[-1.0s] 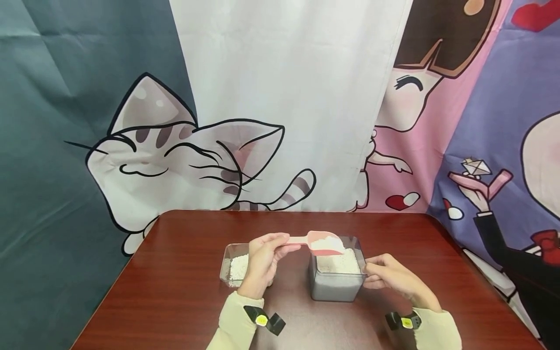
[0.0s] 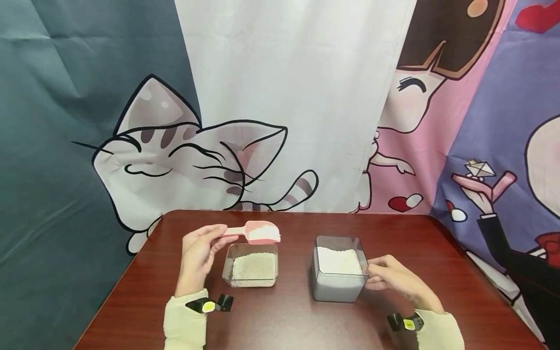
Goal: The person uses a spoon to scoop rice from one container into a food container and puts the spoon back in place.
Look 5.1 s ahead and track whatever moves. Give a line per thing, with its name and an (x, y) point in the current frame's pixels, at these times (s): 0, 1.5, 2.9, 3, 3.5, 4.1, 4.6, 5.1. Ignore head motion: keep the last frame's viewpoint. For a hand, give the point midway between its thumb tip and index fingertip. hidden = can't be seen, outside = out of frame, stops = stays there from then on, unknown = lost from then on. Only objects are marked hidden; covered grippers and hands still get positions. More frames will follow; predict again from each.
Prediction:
pink plastic scoop: (253, 231) (235, 241) (237, 240) (237, 240) (263, 239) (307, 234) (320, 239) (328, 250)
left hand: (223, 227) (210, 228) (228, 233) (228, 233) (247, 226) (283, 221) (314, 219) (323, 233)

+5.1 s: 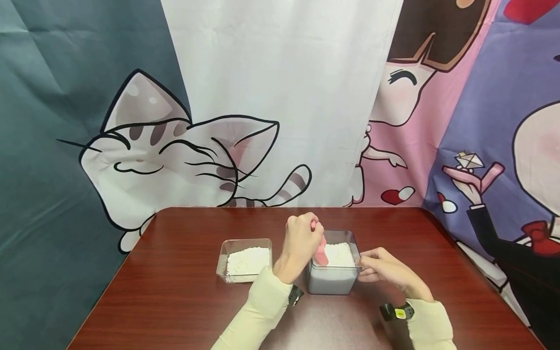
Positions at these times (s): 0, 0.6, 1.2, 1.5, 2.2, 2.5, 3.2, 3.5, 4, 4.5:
pink plastic scoop: (320, 245) (320, 249) (320, 248) (321, 247) (327, 243) (322, 242) (292, 237) (269, 234) (250, 233) (231, 237)
left hand: (316, 227) (313, 235) (312, 235) (308, 234) (303, 236) (295, 237) (264, 234) (241, 232) (220, 230) (203, 228)

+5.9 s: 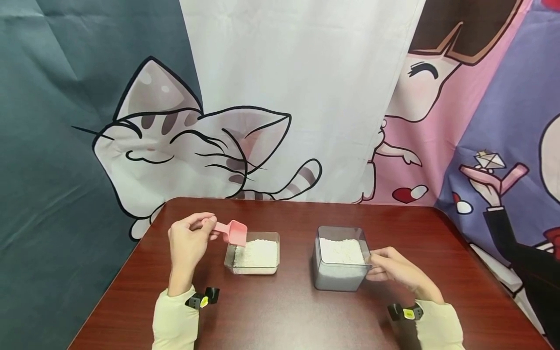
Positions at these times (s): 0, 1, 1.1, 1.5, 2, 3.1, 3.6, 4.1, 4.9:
pink plastic scoop: (232, 231) (286, 222) (294, 222) (317, 224) (327, 234) (334, 246) (330, 245) (332, 244) (336, 244)
left hand: (212, 216) (259, 213) (267, 212) (296, 208) (320, 217) (334, 232) (325, 231) (324, 232) (320, 232)

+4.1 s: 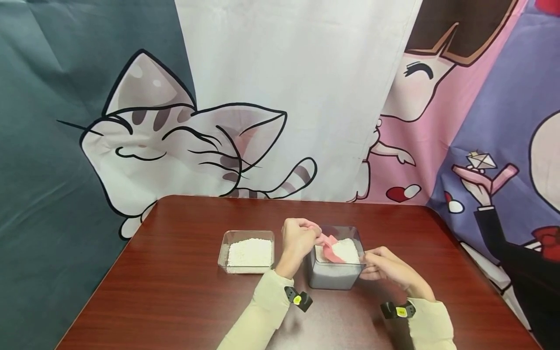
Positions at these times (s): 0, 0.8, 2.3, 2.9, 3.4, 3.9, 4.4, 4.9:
pink plastic scoop: (327, 243) (332, 244) (330, 237) (312, 233) (282, 230) (255, 228) (234, 227) (230, 228)
left hand: (319, 232) (315, 231) (305, 232) (284, 230) (254, 227) (225, 222) (205, 219) (201, 218)

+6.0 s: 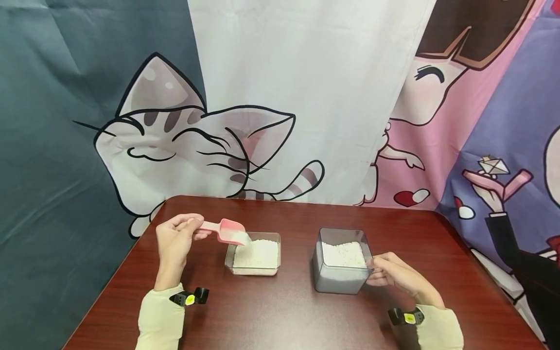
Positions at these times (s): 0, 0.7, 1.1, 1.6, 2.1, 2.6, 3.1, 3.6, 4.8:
pink plastic scoop: (225, 230) (229, 233) (233, 234) (236, 234) (235, 235) (255, 229) (297, 230) (329, 231) (345, 247)
left hand: (199, 217) (212, 221) (220, 224) (226, 228) (228, 230) (231, 219) (274, 217) (314, 217) (340, 232)
right hand: (367, 270) (366, 269) (369, 270) (368, 269) (368, 270) (369, 270) (369, 270) (366, 260) (368, 255)

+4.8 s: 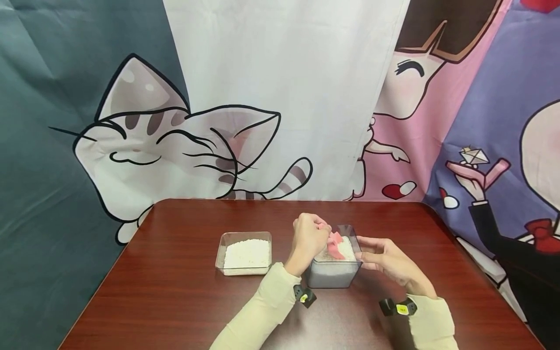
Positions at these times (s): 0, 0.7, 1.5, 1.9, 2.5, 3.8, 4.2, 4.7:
pink plastic scoop: (333, 242) (331, 242) (324, 235) (310, 233) (280, 227) (228, 233) stops
left hand: (327, 228) (315, 231) (300, 231) (284, 230) (252, 223) (201, 224) (203, 222) (211, 220)

